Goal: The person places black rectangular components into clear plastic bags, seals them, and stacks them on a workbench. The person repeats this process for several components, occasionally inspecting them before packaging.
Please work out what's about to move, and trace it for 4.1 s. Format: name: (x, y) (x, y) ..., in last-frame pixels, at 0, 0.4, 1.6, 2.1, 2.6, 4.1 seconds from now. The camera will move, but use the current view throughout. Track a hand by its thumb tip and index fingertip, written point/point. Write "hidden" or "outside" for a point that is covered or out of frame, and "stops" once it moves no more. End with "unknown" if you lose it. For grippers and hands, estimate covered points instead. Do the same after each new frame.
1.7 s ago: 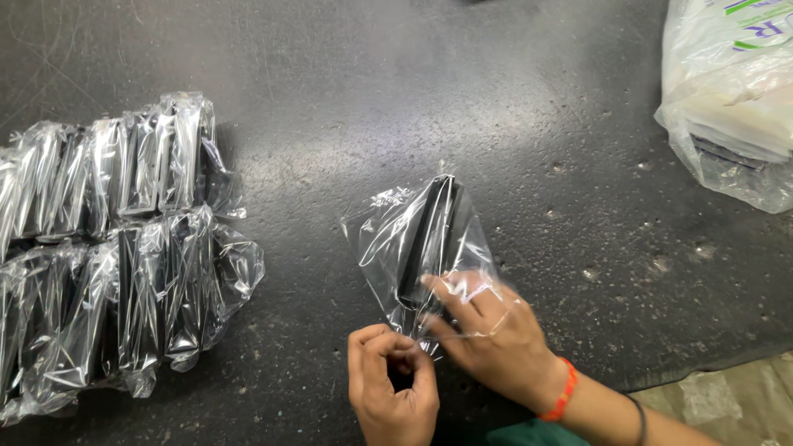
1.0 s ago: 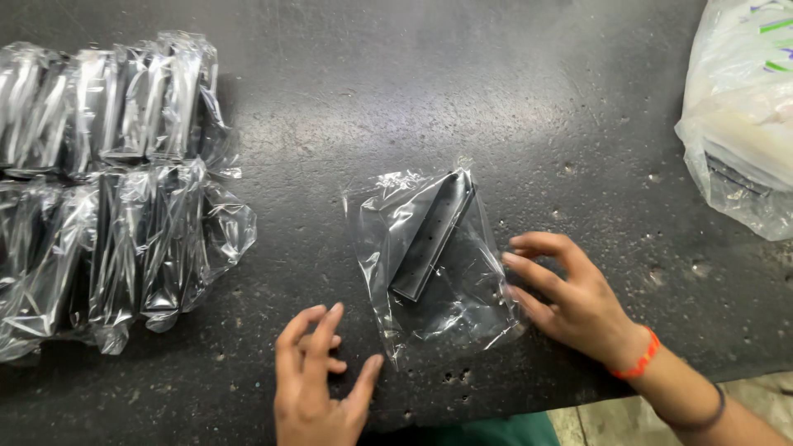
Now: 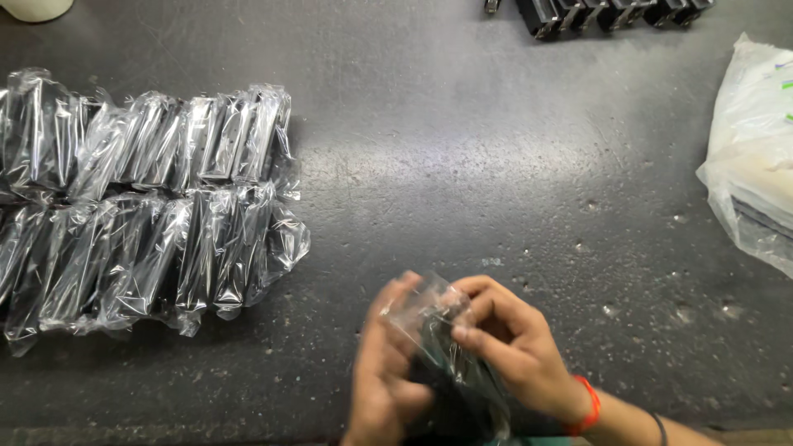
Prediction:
black rectangular component in a clear plastic bag: (452, 362) outside outside outside outside outside
left hand: (395, 324)/(405, 278) outside/(493, 406) outside outside outside/(467, 435) outside
right hand: (462, 337)/(468, 342) outside outside outside outside outside

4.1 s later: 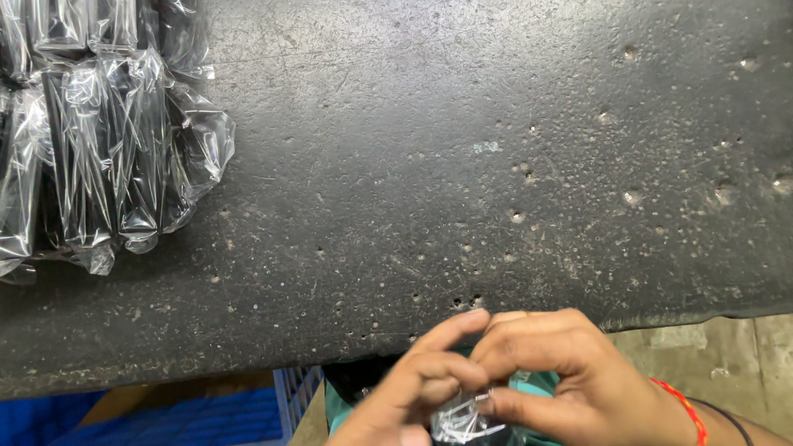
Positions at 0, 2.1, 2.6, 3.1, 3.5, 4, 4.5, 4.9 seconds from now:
black rectangular component in a clear plastic bag: (473, 421) (101, 113) outside outside hidden hidden hidden hidden
left hand: (449, 435)/(461, 378) (90, 165)/(53, 176) outside outside (406, 234)/(414, 213) (407, 240)/(416, 232) (437, 233)/(434, 217) (619, 230)/(635, 203)

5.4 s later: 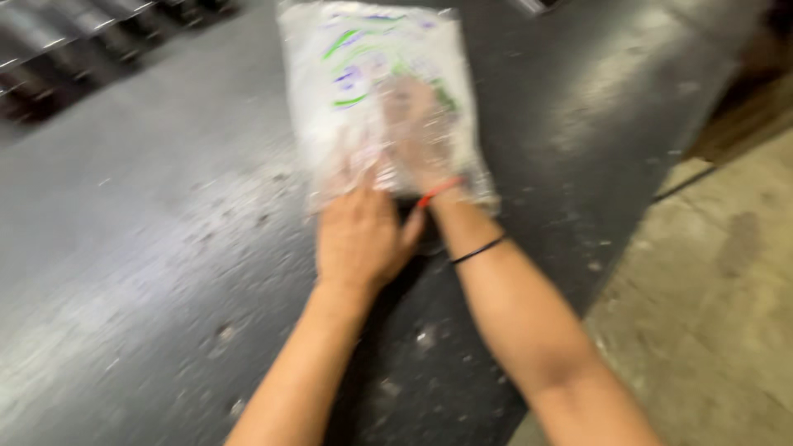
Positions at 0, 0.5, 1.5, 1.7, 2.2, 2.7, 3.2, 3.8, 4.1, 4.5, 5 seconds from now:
clear plastic bag: hidden (333, 207) outside outside outside outside outside outside outside outside outside
left hand: (424, 205)/(377, 148) (402, 204)/(361, 145) outside outside outside outside outside outside outside outside outside
right hand: (389, 102)/(398, 86) (232, 300)/(225, 293) (92, 429)/(122, 429) outside (152, 441)/(161, 436) outside outside outside outside outside outside

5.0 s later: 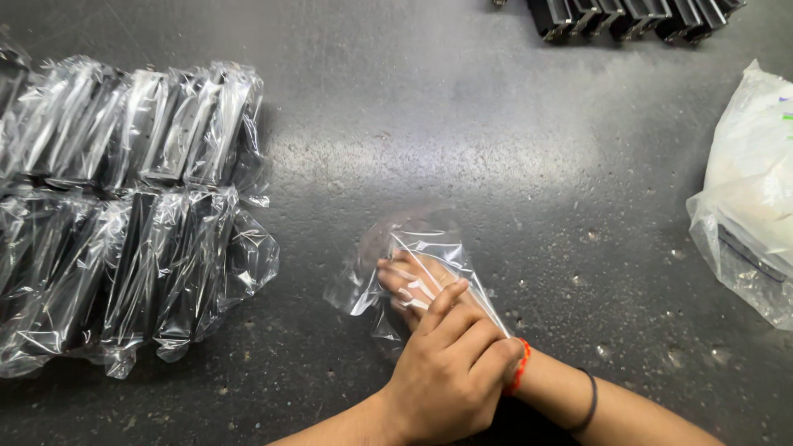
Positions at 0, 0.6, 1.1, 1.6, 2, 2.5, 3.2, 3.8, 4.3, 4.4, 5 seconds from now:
clear plastic bag: (409, 273) (411, 264) (389, 270) (372, 279) (394, 269) (396, 260) (406, 228) (447, 247) (424, 247) (420, 244) (398, 251)
left hand: (501, 365)/(513, 347) (509, 365)/(517, 357) (487, 351)/(508, 342) (480, 348)/(505, 340) (435, 284)/(410, 226) (420, 256)/(384, 204) (438, 300)/(453, 251) (490, 339)/(497, 303) (464, 317)/(473, 283) (465, 317)/(474, 283) (443, 302)/(460, 278)
right hand: (394, 305)/(375, 278) (379, 252)/(373, 232) (324, 316)/(357, 223) (321, 346)/(333, 242) (347, 302)/(346, 227) (430, 320)/(427, 251) (451, 312)/(432, 269) (425, 283)/(415, 241) (368, 265)/(357, 217) (371, 264)/(355, 221) (371, 281)/(348, 247)

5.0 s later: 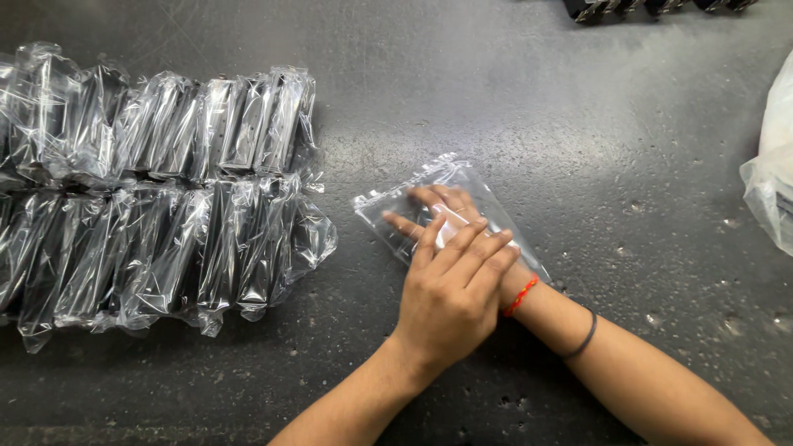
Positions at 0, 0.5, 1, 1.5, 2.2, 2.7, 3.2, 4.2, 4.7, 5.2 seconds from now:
clear plastic bag: (446, 229) (438, 221) (434, 220) (436, 214) (440, 210) (446, 219) (452, 221) (452, 198) (446, 204) (445, 205)
black rectangular component: hidden hidden hidden hidden outside outside outside (533, 17) (536, 155) (531, 160)
left hand: (493, 271)/(510, 248) (480, 260)/(494, 240) (474, 274)/(486, 245) (483, 283)/(494, 248) (492, 278)/(502, 235) (498, 264)/(500, 248) (506, 265)/(503, 243) (492, 245)/(497, 224) (487, 256)/(496, 229) (484, 252)/(494, 220)
right hand: (420, 261)/(397, 230) (462, 339)/(456, 296) (490, 319)/(498, 307) (533, 170)/(546, 146) (500, 84)/(517, 56) (493, 50)/(512, 12) (489, 26)/outside (526, 66)/(536, 41) (560, 202)/(562, 179) (553, 210)/(566, 185)

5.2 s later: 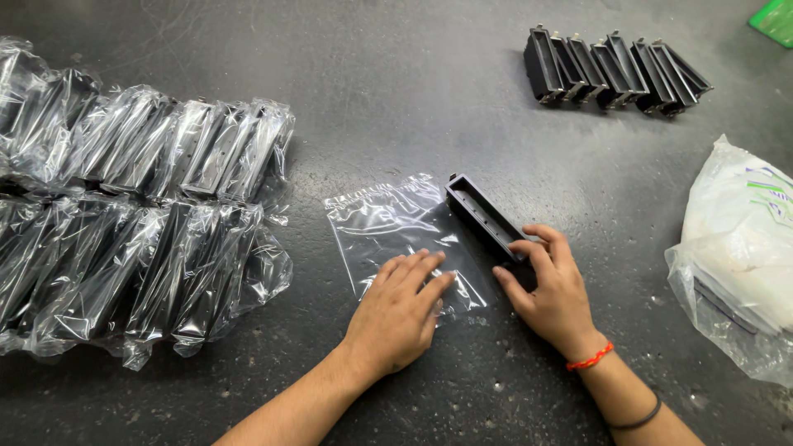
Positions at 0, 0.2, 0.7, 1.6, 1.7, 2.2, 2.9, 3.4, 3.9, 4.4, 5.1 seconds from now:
clear plastic bag: (403, 254) (391, 245) (376, 239) (391, 279) (402, 267) (474, 263) (475, 279) (467, 274) (470, 282) (446, 336) (457, 396)
black rectangular component: (487, 221) (492, 228) (484, 330) (431, 324) (412, 306) (471, 267) (476, 267) (480, 258) (483, 259) (448, 344) (452, 394)
left hand: (436, 304)/(448, 274) (425, 292)/(439, 261) (415, 268)/(424, 248) (437, 304)/(448, 275) (446, 320)/(459, 291) (431, 305)/(429, 260) (437, 345)/(438, 340) (425, 329)/(424, 323) (413, 307)/(419, 273) (399, 319)/(411, 322) (465, 365)/(472, 316)
right hand: (503, 270)/(516, 249) (515, 266)/(524, 256) (546, 343)/(550, 331) (442, 385)/(459, 358) (436, 383)/(441, 353) (460, 337)/(466, 310) (452, 320)/(457, 302) (463, 324)/(472, 300) (526, 343)/(559, 295) (457, 380)/(457, 375) (474, 366)/(462, 346)

